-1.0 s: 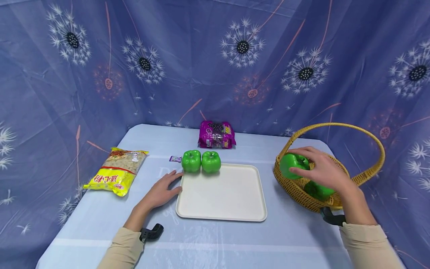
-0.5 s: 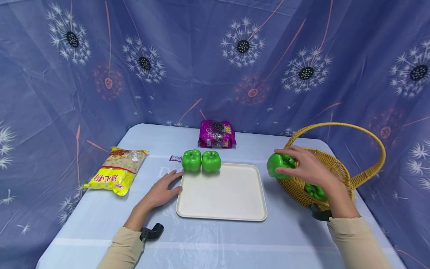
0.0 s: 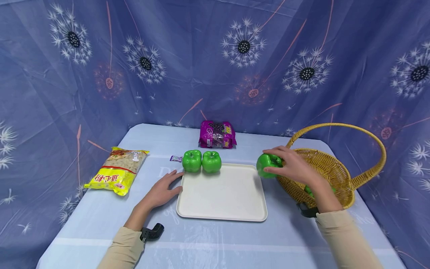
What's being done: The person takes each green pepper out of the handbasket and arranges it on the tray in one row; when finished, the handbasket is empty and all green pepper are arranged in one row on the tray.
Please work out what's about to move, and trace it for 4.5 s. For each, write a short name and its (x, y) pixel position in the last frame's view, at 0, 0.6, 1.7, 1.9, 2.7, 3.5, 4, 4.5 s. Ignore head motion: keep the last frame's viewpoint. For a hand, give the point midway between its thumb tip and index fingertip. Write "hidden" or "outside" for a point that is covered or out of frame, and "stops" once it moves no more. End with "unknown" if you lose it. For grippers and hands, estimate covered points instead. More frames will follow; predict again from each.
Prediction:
green bell pepper: (269, 166) (257, 162) (240, 162) (237, 162) (232, 163) stops
right hand: (265, 162) (253, 158) (234, 159) (231, 159) (230, 161) (229, 161) (235, 158) (257, 154)

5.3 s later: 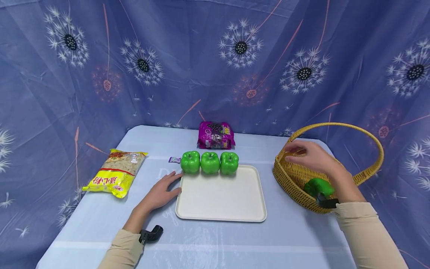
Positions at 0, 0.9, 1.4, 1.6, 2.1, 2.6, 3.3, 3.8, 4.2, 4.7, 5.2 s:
green bell pepper: (318, 188) (318, 188) (319, 190) (321, 190) (324, 192) (323, 189) (322, 186) (316, 175) (312, 169) (309, 165) (305, 163)
right hand: (287, 155) (307, 167) (310, 179) (314, 176) (313, 176) (311, 186) (312, 181) (309, 170) (307, 164) (304, 160) (301, 159)

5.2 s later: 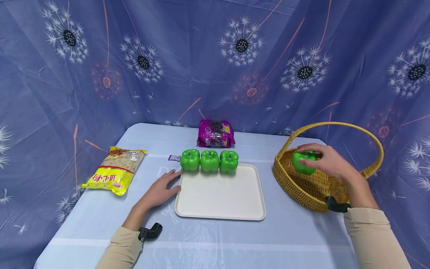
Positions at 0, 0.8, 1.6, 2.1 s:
green bell pepper: (305, 162) (284, 163) (257, 162) hidden
right hand: (301, 158) (282, 159) (254, 161) unknown

